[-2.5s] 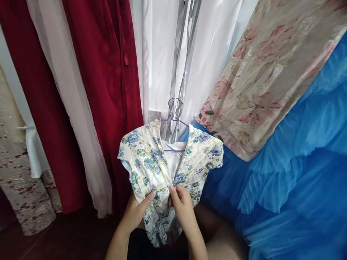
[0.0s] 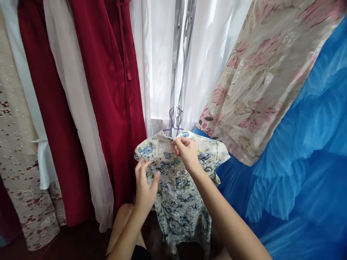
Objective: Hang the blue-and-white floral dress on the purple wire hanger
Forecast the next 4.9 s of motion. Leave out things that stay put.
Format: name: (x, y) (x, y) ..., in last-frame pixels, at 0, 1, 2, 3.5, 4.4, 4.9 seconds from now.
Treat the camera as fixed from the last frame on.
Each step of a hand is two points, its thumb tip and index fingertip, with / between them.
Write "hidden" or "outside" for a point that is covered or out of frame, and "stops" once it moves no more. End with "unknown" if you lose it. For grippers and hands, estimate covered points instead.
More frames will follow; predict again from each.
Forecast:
blue-and-white floral dress: (182, 188) (169, 178) (168, 182) (154, 209) (198, 230) (188, 193)
purple wire hanger: (175, 130) (175, 130) (175, 130) (171, 138) (173, 136) (173, 136)
left hand: (160, 173)/(156, 163) (136, 137)/(138, 140) (146, 154)/(145, 152) (146, 163)/(146, 168) (191, 213)/(198, 215) (161, 181)/(153, 186)
right hand: (175, 141)/(173, 145) (176, 169)/(179, 173) (193, 151)/(191, 156) (211, 152)/(201, 153) (200, 232)/(197, 233) (209, 147)/(210, 149)

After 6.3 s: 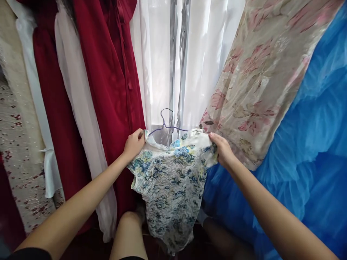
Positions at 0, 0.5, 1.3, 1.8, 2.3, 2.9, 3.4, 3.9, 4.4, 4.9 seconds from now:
blue-and-white floral dress: (172, 186) (172, 187) (171, 188) (173, 195) (173, 194) (177, 198) (183, 188) (177, 187) (180, 179) (181, 198)
purple wire hanger: (169, 131) (169, 134) (169, 138) (178, 147) stops
right hand: (207, 135)/(204, 138) (167, 188)/(167, 154) (196, 161)/(202, 142) (215, 192)/(219, 190) (187, 202)/(193, 220) (189, 205)/(191, 223) (188, 192)/(186, 204) (185, 145)/(181, 151) (179, 159)/(178, 168) (192, 191)/(190, 198)

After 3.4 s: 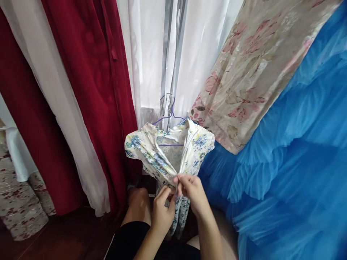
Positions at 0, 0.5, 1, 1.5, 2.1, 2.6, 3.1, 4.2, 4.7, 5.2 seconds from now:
blue-and-white floral dress: (171, 170) (165, 168) (168, 161) (169, 179) (168, 214) (165, 221) (172, 215) (167, 164) (167, 176) (169, 171)
purple wire hanger: (171, 129) (171, 129) (171, 129) (171, 129) (171, 129) (171, 129) (171, 129) (171, 129) (170, 119) (172, 115)
left hand: (176, 194)/(177, 200) (166, 177)/(168, 171) (159, 118)/(160, 121) (134, 157)/(135, 162) (171, 180)/(175, 181) (167, 194)/(172, 194) (130, 178)/(134, 178) (140, 120)/(141, 121) (144, 128)/(148, 125) (123, 122)/(130, 121)
right hand: (176, 173)/(173, 184) (175, 128)/(171, 134) (169, 143)/(167, 151) (179, 172)/(177, 178) (172, 189)/(162, 191) (170, 209)/(166, 202) (202, 214)/(193, 193) (209, 140)/(206, 143) unknown

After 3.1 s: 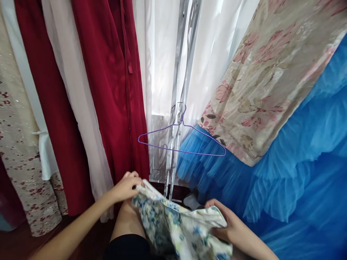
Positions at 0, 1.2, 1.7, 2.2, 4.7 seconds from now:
blue-and-white floral dress: (182, 227) (177, 172) (177, 185) (180, 180) (164, 181)
purple wire hanger: (182, 137) (182, 137) (183, 123) (186, 120) (176, 128)
left hand: (139, 183)/(144, 184) (152, 127)/(153, 128) (156, 134)/(159, 131) (136, 129)/(142, 127) (146, 183)/(146, 180)
right hand: (215, 231)/(205, 205) (221, 149)/(218, 152) unknown

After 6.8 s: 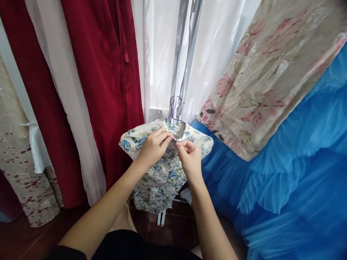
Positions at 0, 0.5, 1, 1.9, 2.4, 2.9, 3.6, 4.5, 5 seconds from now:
blue-and-white floral dress: (163, 168) (159, 159) (174, 194) (187, 223) (175, 182) (171, 176) (162, 174) (165, 191) (98, 212)
purple wire hanger: (173, 121) (173, 121) (173, 121) (173, 121) (173, 121) (173, 121) (173, 121) (125, 120) (110, 152)
left hand: (171, 136)/(175, 137) (117, 112)/(121, 117) unknown
right hand: (175, 142)/(178, 148) (163, 160)/(164, 164) (182, 188)/(181, 192) (204, 206)/(196, 204) (216, 147)/(216, 144) unknown

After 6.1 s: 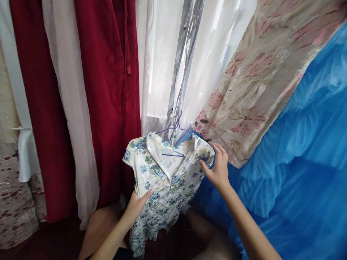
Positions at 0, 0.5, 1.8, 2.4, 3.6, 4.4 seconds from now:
blue-and-white floral dress: (165, 184) (158, 183) (163, 187) (160, 179) (167, 172) (164, 165)
left hand: (154, 187)/(151, 178) (152, 196)/(148, 183) (130, 186)/(134, 180) (135, 193)/(120, 186) (169, 208)/(168, 211) (173, 136)/(174, 138)
right hand: (203, 160)/(210, 148) (166, 186)/(164, 198) (176, 197)/(176, 208) (168, 196)/(167, 204) (178, 139)/(176, 144) (173, 144)/(173, 150)

